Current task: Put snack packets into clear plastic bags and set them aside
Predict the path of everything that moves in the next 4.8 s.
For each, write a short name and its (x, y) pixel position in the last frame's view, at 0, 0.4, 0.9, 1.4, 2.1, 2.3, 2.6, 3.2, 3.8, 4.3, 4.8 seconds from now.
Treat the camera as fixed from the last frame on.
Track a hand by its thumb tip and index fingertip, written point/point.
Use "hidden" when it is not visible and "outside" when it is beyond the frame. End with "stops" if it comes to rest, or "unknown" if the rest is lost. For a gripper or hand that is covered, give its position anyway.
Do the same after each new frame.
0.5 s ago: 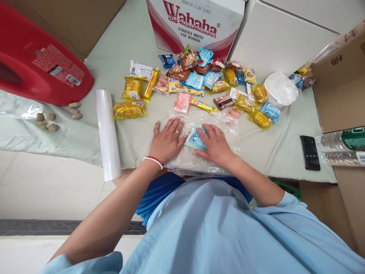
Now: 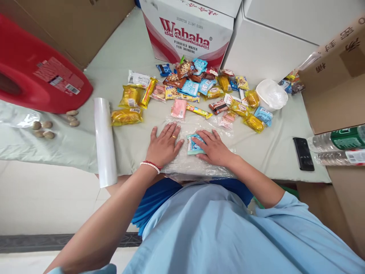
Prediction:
light blue snack packet: (196, 143) (203, 144) (203, 144) (203, 144) (205, 144) (206, 147) (201, 146) (202, 147) (203, 144) (195, 144) (202, 142)
clear plastic wrap sheet: (198, 151) (198, 151) (202, 151) (196, 139) (205, 139) (205, 145) (204, 148) (202, 149) (213, 146) (197, 146) (203, 143)
left hand: (183, 140)/(182, 126) (176, 151)/(178, 136) (172, 168)/(177, 168) (145, 131)/(149, 130) (198, 145)/(199, 142) (198, 144)/(196, 146) (180, 149)/(181, 147) (178, 148)/(175, 147) (206, 156)/(209, 146) (207, 165)/(210, 157) (200, 151)/(201, 144)
right hand: (198, 156)/(193, 139) (214, 168)/(211, 151) (231, 170)/(224, 168) (225, 134)/(225, 138) (200, 123)/(200, 122) (206, 137)/(202, 139) (205, 157)/(202, 163) (206, 160)/(197, 150) (223, 144)/(225, 137) (202, 142)/(202, 143) (206, 143)/(205, 137)

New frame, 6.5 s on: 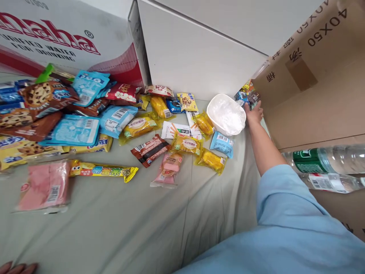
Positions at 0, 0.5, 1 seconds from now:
right hand: (247, 105)/(260, 102) (248, 94)/(251, 94) (231, 134)/(233, 130)

